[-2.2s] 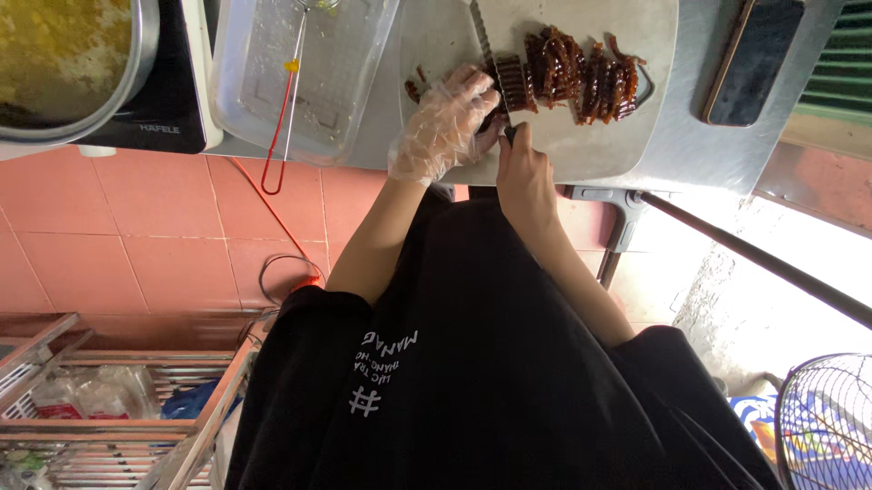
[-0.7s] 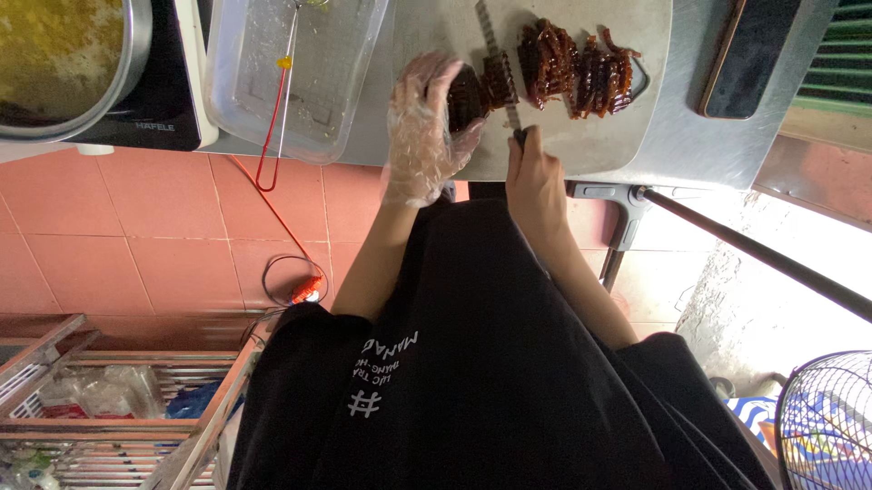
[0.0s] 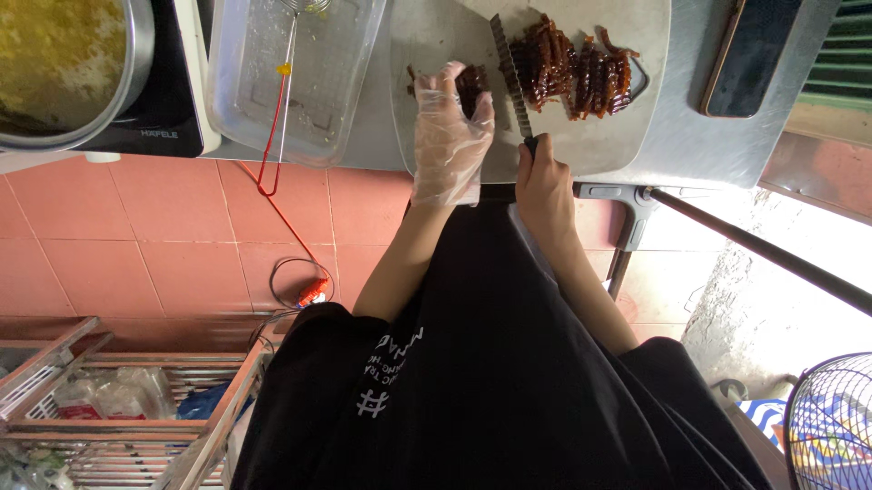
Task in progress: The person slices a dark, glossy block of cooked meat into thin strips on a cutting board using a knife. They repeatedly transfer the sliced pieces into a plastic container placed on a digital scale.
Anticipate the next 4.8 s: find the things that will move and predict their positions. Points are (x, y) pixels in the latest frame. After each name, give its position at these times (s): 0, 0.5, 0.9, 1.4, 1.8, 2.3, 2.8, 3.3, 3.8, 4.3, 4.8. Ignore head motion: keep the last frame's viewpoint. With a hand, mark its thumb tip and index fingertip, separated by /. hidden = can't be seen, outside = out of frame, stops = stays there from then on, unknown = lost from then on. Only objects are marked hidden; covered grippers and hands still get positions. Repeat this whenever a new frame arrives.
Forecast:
crinkle-cut knife with black handle: (516, 93) (519, 88) (500, 85) (494, 73) (500, 65) (495, 66) (485, 69) (481, 74) stops
left hand: (485, 94)/(457, 61) (486, 88)/(447, 49) (484, 92)/(450, 52) (485, 95)/(456, 48) (493, 93)/(458, 46) (489, 92)/(455, 47) (487, 85)/(449, 45) (471, 100)/(437, 58) (470, 103)/(438, 63) stops
right hand: (524, 147)/(533, 148) (531, 149)/(543, 143) (518, 138)/(532, 131) (515, 126)/(530, 110) (512, 127)/(527, 109) (510, 126)/(526, 112) (505, 127)/(519, 120) (499, 135)/(513, 126) (494, 135)/(511, 128) (490, 139)/(506, 135) (488, 141)/(502, 136)

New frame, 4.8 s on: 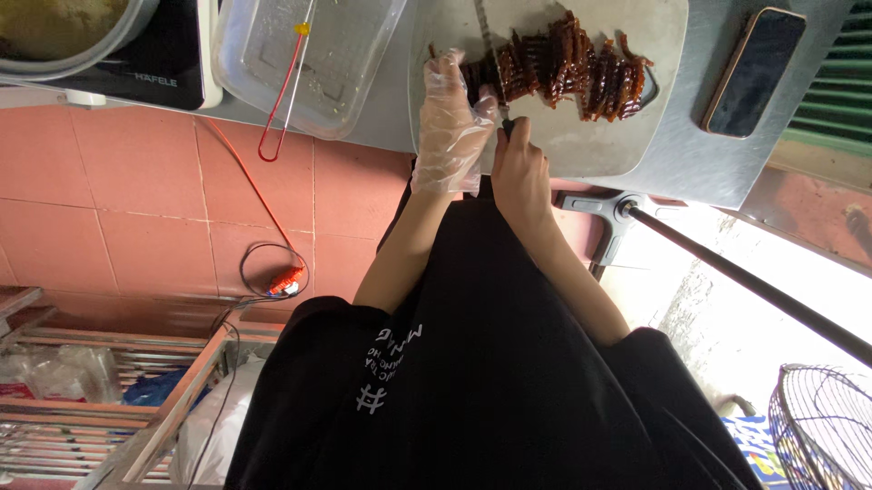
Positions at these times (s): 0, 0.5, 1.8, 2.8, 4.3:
crinkle-cut knife with black handle: (493, 71) (535, 70) (506, 75) (507, 64) (478, 73)
left hand: (486, 98)/(459, 53) (485, 89)/(467, 53) (483, 86)/(466, 47) (491, 81)/(466, 38) (476, 87)/(457, 49)
right hand: (497, 136)/(511, 132) (534, 123)/(553, 109) (508, 134)/(527, 123) (518, 119)/(541, 95) (492, 136)/(510, 124)

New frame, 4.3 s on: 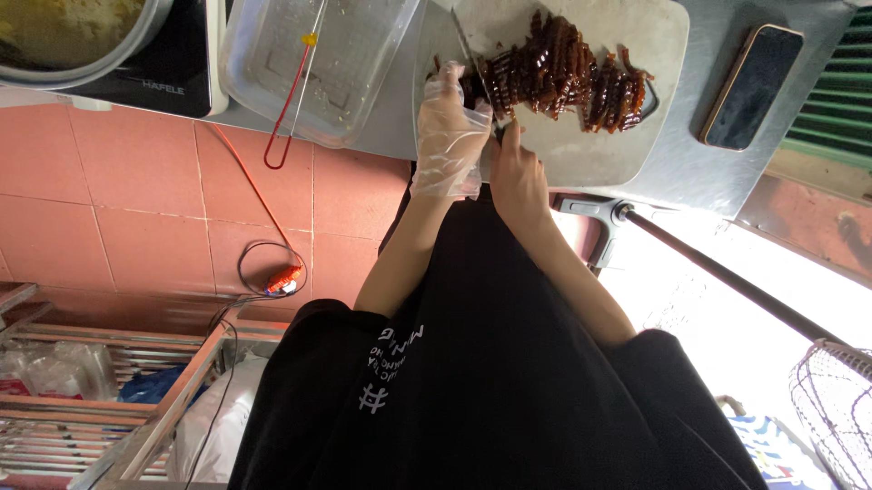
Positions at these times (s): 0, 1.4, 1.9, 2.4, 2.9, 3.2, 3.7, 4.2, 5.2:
crinkle-cut knife with black handle: (481, 84) (521, 82) (623, 106) (661, 127) (667, 130) (690, 115) (710, 88) (702, 74) (674, 96)
dark glossy meat block: (467, 90) (472, 86) (445, 108) stops
bunch of sliced dark meat strips: (549, 67) (555, 67) (559, 70) (559, 69) outside outside outside outside outside
left hand: (479, 98)/(462, 61) (484, 94)/(466, 68) (559, 65)/(518, 25) (562, 71)/(560, 39) outside outside outside outside outside
right hand: (494, 146)/(512, 134) (523, 135)/(532, 134) (597, 165)/(594, 177) (634, 178)/(630, 188) (649, 178)/(647, 189) (668, 163)/(665, 167) (685, 139)/(681, 152) (682, 124)/(678, 140) (660, 144)/(658, 158)

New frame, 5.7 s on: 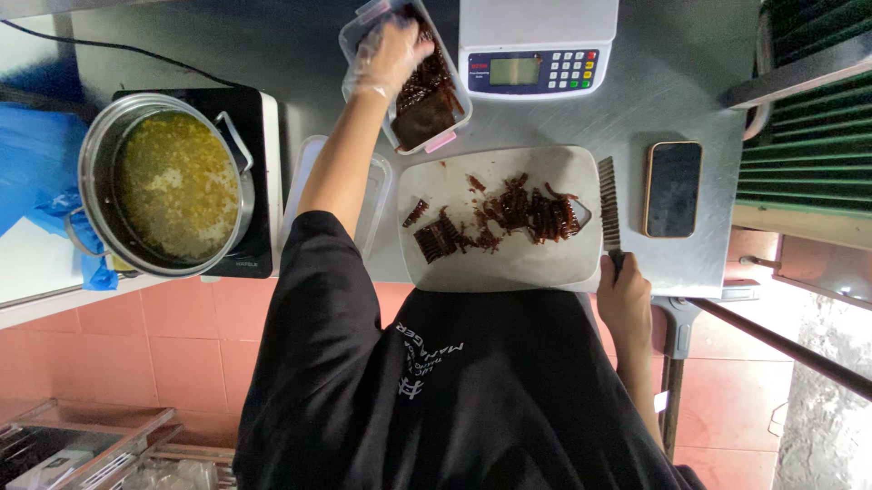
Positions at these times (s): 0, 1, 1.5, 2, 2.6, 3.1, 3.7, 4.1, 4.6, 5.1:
crinkle-cut knife with black handle: (610, 218) (600, 239) (569, 232) (518, 230) (455, 136) (505, 90) (565, 246) (503, 240) (479, 231) (488, 132)
bunch of sliced dark meat strips: (409, 44) (396, 85) (396, 85) (396, 85) hidden hidden hidden hidden hidden hidden
pile of sliced dark meat strips: (537, 212) (542, 223) (529, 214) (501, 208) (415, 120) (388, 66) (387, 99) stops
small bunch of meat scraps: hidden hidden hidden hidden hidden (474, 219) (489, 231) (481, 227) (462, 210) (390, 81)
left hand: (439, 39)/(420, 31) (533, 190)/(523, 168) (549, 227)/(514, 183) (518, 209)/(503, 187) (426, 96)/(418, 85) (402, 51)/(399, 47) (499, 213)/(501, 207) (492, 224)/(464, 199) (457, 202)/(446, 180) (410, 79)/(397, 61)
right hand: (604, 256)/(613, 267) (604, 284)/(606, 277) (572, 278)/(576, 272) (521, 275)/(523, 262) (477, 191)/(479, 175) (524, 154)/(523, 153) (573, 292)/(578, 296) (502, 292)/(512, 289) (485, 273)/(490, 264) (495, 192)/(500, 203)

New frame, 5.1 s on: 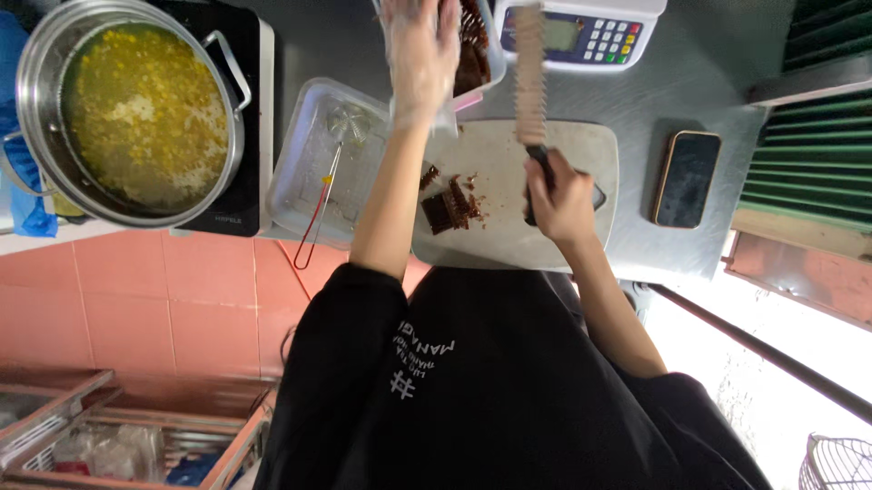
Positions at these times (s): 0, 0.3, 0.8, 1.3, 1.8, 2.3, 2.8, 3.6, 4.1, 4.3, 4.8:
crinkle-cut knife with black handle: (530, 95) (545, 186) (564, 203) (570, 207) (535, 215) (542, 219) (534, 223) (529, 208) (523, 206) (522, 205) (515, 203)
dark glossy meat block: (437, 212) (432, 205) (442, 206) (521, 199) (518, 204) (511, 203) (514, 208) (513, 203) stops
left hand: (451, 23)/outside (447, 182)/(431, 184) (460, 207)/(443, 210) (525, 200)/(510, 191) (525, 203)/(508, 182) (524, 205)/(505, 181) (519, 209)/(505, 186) (521, 207)/(504, 183) (517, 209)/(504, 185) (515, 207)/(499, 178) (507, 208)/(501, 179)
right hand: (529, 163)/(530, 175) (542, 233)/(541, 242) (559, 251)/(554, 257) (561, 256)/(567, 253) (535, 264)/(547, 264) (538, 267)/(550, 269) (534, 270)/(545, 267) (532, 257)/(542, 252) (527, 255)/(537, 251) (525, 254)/(534, 250) (521, 251)/(529, 253)

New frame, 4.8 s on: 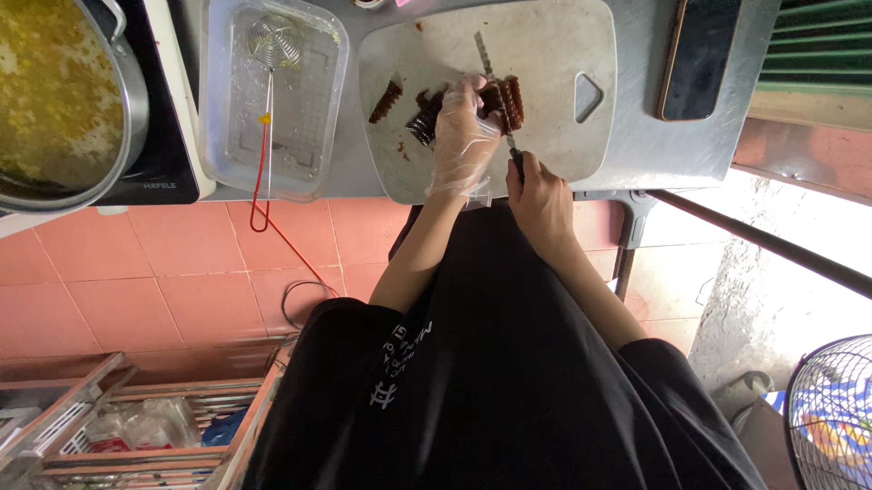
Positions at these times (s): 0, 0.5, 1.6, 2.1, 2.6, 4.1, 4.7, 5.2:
crinkle-cut knife with black handle: (500, 106) (498, 107) (480, 119) (516, 120) (507, 122) (486, 104) stops
dark glossy meat block: (490, 105) (488, 108) (518, 102) stops
dark glossy meat block: (425, 118) (425, 118) (425, 118) (436, 111) (485, 107) stops
left hand: (491, 115)/(480, 78) (488, 115)/(471, 79) (416, 125)/(397, 104) (454, 119)/(432, 103) (482, 115)/(466, 92) (467, 117)/(456, 81) (464, 115)/(459, 84) (471, 113)/(471, 99)
right hand: (512, 163)/(522, 164) (508, 163)/(519, 164) (495, 177)/(507, 182) (520, 173)/(530, 181) (515, 182)/(526, 187) (499, 163)/(511, 168) stops

